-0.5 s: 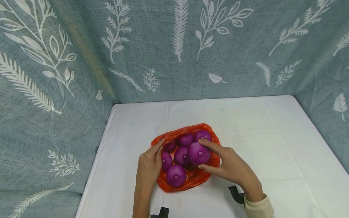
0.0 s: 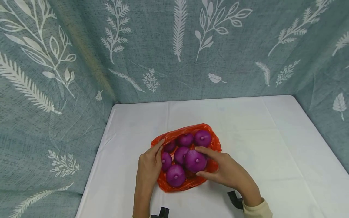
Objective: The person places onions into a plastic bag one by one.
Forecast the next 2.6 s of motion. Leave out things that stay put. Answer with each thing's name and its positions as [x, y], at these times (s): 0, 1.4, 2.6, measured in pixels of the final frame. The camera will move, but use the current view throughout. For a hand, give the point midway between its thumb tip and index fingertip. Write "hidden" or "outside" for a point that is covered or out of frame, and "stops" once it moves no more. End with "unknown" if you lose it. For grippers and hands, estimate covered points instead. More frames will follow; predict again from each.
purple onion: [195, 161] [195, 167] [195, 169]
right hand: [188, 161] [187, 167] [187, 169]

